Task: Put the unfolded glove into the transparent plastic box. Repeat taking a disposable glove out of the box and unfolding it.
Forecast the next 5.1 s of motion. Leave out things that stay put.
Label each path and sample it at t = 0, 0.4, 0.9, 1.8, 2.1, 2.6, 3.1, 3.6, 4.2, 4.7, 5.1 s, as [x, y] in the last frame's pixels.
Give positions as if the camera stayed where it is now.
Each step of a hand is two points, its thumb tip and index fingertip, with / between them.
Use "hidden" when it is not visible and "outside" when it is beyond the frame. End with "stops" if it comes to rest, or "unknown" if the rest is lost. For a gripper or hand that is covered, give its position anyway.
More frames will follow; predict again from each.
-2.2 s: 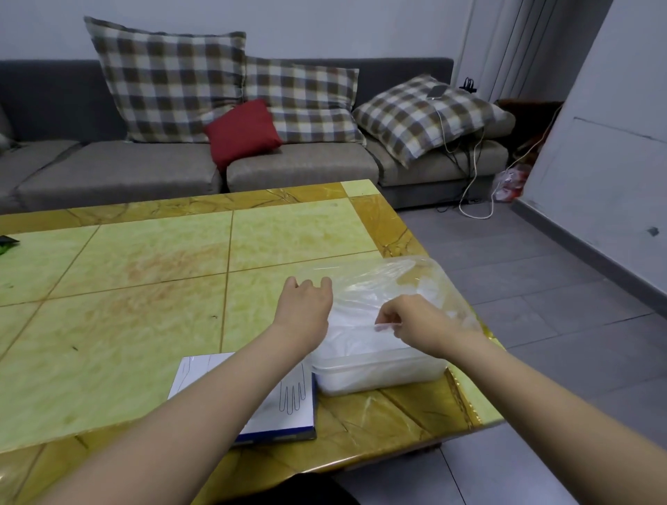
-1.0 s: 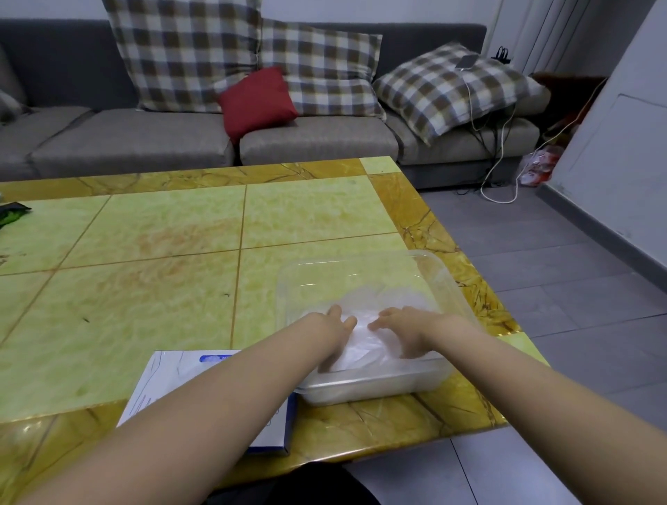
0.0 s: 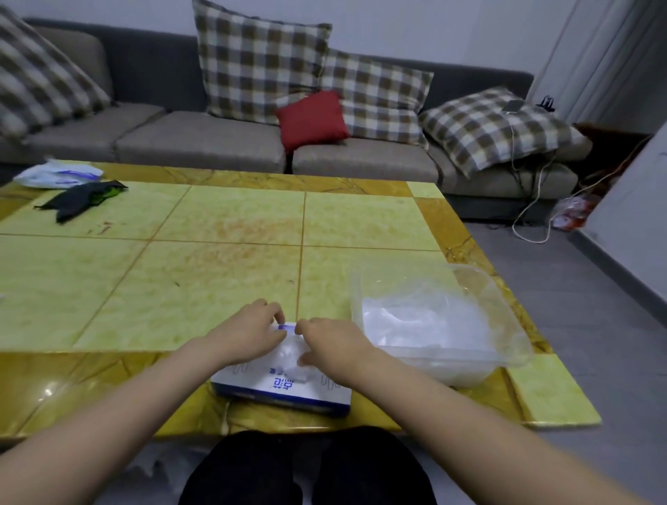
white and blue glove box: [283, 373] [281, 375] [280, 377] [290, 370] [294, 367] [291, 367] [291, 367] [291, 367] [296, 369] [304, 363] [301, 364]
clear disposable glove: hidden [286, 348] [281, 354] [293, 341] [299, 338] [288, 341] [295, 335] [297, 340] [295, 335] [309, 331] [311, 325]
left hand: [284, 326]/[284, 321] [269, 320]/[274, 328] [277, 337]/[276, 340] [292, 355]/[274, 342] [294, 359]/[284, 343] [279, 312]/[280, 325] [275, 310]/[270, 316] [295, 333]/[296, 329] [300, 352]/[292, 326] [304, 355]/[284, 340] [314, 329]/[294, 336]
right hand: [300, 352]/[301, 327] [309, 346]/[301, 331] [293, 342]/[292, 330] [315, 318]/[307, 321] [324, 311]/[318, 319] [300, 314]/[302, 325] [312, 297]/[312, 309] [305, 337]/[298, 322] [314, 318]/[308, 326] [332, 294]/[326, 299] [336, 318]/[329, 305]

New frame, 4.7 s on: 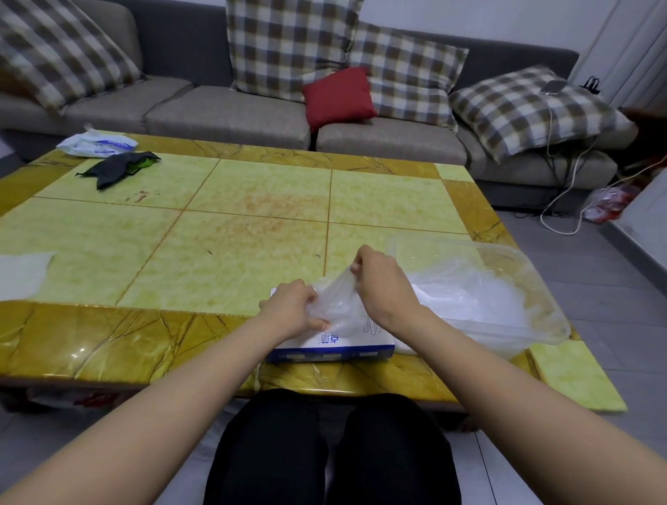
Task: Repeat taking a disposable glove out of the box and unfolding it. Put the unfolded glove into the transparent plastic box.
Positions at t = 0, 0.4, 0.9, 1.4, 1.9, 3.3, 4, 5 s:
white and blue glove box: [331, 331] [329, 332] [336, 331] [335, 332] [336, 331] [338, 315] stops
clear disposable glove: [340, 300] [341, 295] [351, 300] [365, 274] [387, 275] [442, 250] [483, 231] [498, 222]
left hand: [331, 323]/[313, 309] [343, 299]/[323, 305] [339, 316]/[312, 310] [339, 316]/[326, 286] [367, 321]/[370, 294] [398, 236]/[389, 215] [474, 207]/[462, 216] [477, 168]/[494, 174]
right hand: [363, 266]/[358, 270] [366, 289]/[359, 277] [389, 281]/[376, 270] [406, 244]/[414, 260] [422, 265]/[421, 262] [479, 232]/[470, 241] [519, 224]/[511, 224] [537, 226]/[534, 219]

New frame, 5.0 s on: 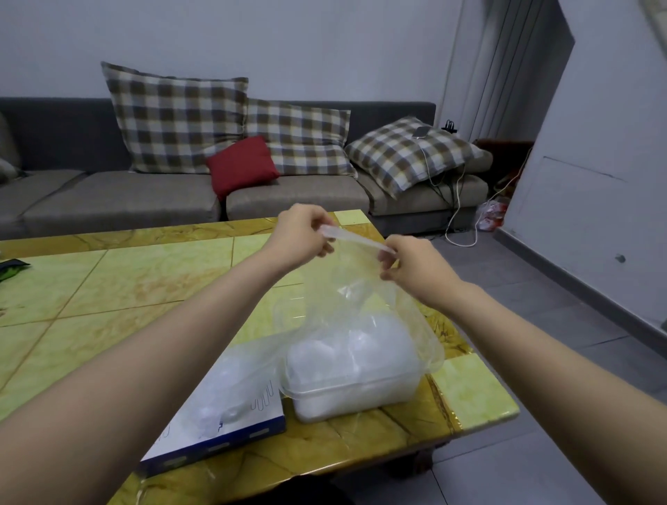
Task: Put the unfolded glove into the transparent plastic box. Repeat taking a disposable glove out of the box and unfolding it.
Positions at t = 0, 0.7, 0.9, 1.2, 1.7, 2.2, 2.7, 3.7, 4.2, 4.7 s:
clear disposable glove: [351, 273] [348, 242] [359, 245] [351, 311] [350, 329] [350, 355] [360, 350] hidden hidden hidden
clear disposable glove: [250, 364] [250, 364] [250, 364] [250, 364] [250, 364] [250, 364] [250, 364] [256, 352] [293, 315] [316, 301]
left hand: [319, 231]/[335, 233] [320, 213]/[323, 216] [330, 243]/[330, 241] [332, 347]/[327, 335] [327, 340]/[320, 340] [322, 349]/[331, 332] [341, 365]/[339, 336] [255, 379]/[248, 356] [284, 348]/[267, 295] [314, 271]/[310, 279]
right hand: [386, 269]/[380, 264] [397, 236]/[382, 233] [409, 241]/[388, 233] [394, 312]/[367, 319] [355, 350]/[348, 350] [369, 369]/[346, 337] [387, 358]/[366, 331] [295, 307]/[293, 315] [344, 281]/[339, 288] [349, 276]/[348, 256]

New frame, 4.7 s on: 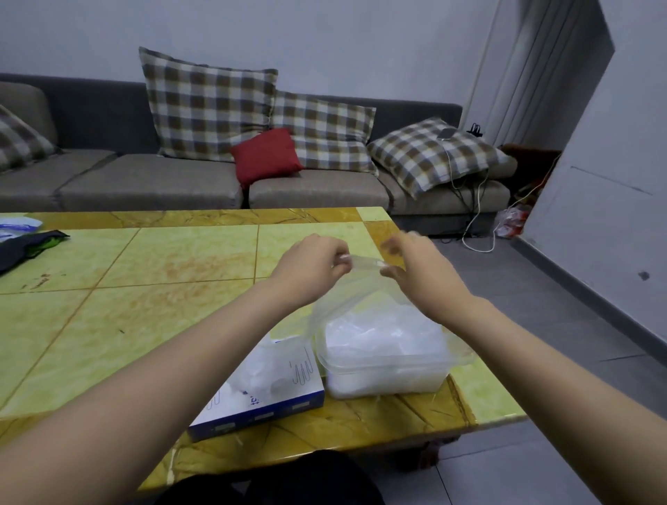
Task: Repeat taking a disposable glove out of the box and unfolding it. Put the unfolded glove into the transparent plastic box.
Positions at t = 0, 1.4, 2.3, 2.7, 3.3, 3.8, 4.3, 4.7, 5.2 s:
clear disposable glove: [352, 286] [399, 272] [387, 318] [380, 339] [380, 339] hidden hidden hidden hidden
clear disposable glove: hidden [273, 342] [273, 342] [273, 342] [273, 342] [273, 342] [265, 366] [273, 345] [314, 289]
left hand: [349, 259]/[345, 266] [369, 235]/[369, 235] [348, 307]/[352, 310] [353, 350]/[361, 335] [352, 349]/[356, 335] [286, 311]/[286, 307] [282, 367]/[272, 343] [272, 372]/[266, 353] [307, 314]/[284, 259]
right hand: [382, 266]/[382, 247] [423, 246]/[430, 240] [378, 356]/[372, 333] [395, 342]/[378, 319] [402, 344]/[389, 328] [304, 327]/[296, 315] [300, 337]/[284, 331] [318, 308]/[303, 307] [362, 252]/[347, 255]

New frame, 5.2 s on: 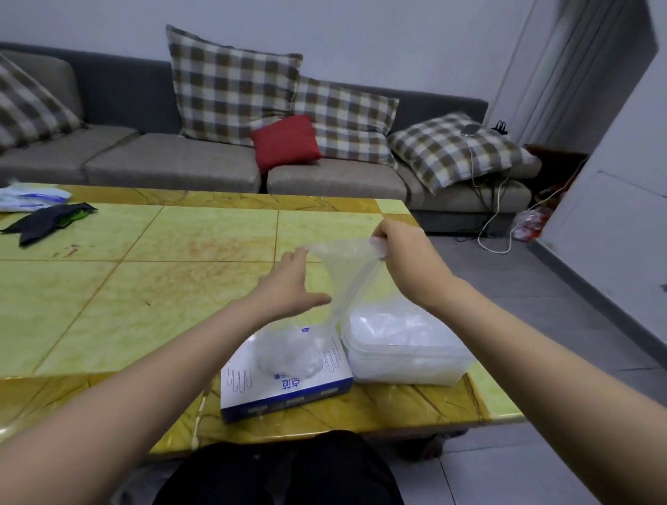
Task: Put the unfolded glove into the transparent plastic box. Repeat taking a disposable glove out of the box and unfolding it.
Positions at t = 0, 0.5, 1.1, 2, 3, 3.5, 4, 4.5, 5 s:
white and blue glove box: [286, 373] [286, 373] [286, 373] [286, 373] [286, 373] [286, 373] [286, 373] [286, 373] [286, 358]
clear disposable glove: [349, 273] [356, 272] [418, 223] [404, 309] [399, 332] [399, 332] hidden hidden hidden
clear disposable glove: hidden hidden [304, 353] [304, 353] [304, 353] [304, 353] [304, 353] [304, 353] [279, 331]
left hand: [332, 299]/[312, 244] [360, 245]/[362, 251] [380, 199]/[385, 202] [381, 278]/[378, 284] [380, 321]/[385, 303] [356, 344]/[383, 320] [364, 267]/[368, 260] [291, 348]/[290, 323] [262, 311]/[273, 308]
right hand: [393, 241]/[377, 243] [361, 278]/[368, 257] [469, 191]/[463, 191] [400, 337]/[393, 333] [400, 320]/[388, 308] [422, 356]/[396, 321] [375, 272]/[368, 269] [299, 353]/[291, 325] [312, 316]/[305, 318]

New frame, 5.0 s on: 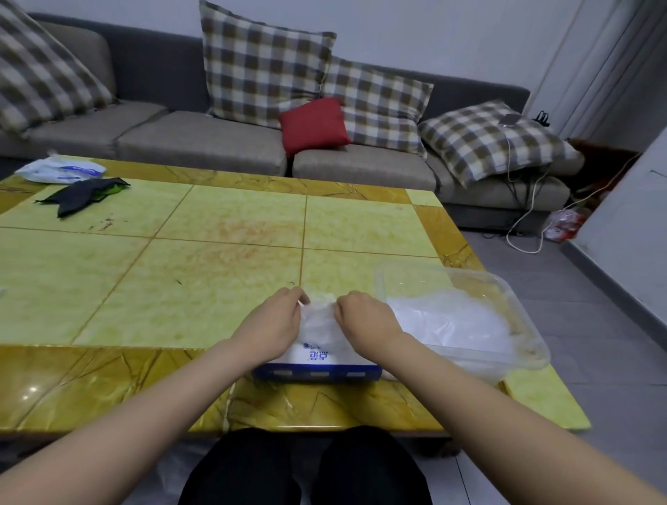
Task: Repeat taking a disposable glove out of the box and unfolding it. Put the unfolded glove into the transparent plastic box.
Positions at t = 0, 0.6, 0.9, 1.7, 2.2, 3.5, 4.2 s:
white and blue glove box: [318, 349] [317, 350] [313, 350] [316, 359] [284, 340] [257, 327] [257, 327]
clear disposable glove: [319, 323] [326, 323] [338, 315] [370, 348] [343, 343] [376, 256] [392, 297]
left hand: [298, 299]/[307, 297] [330, 326]/[324, 295] [327, 337]/[315, 317] [375, 304]/[373, 269] [315, 345]/[315, 317] [350, 213]/[350, 219] [331, 291]/[351, 297]
right hand: [347, 308]/[340, 309] [342, 301]/[332, 300] [370, 283]/[358, 278] [414, 295]/[402, 293] [376, 313]/[363, 309] [399, 238]/[403, 228] [425, 313]/[402, 315]

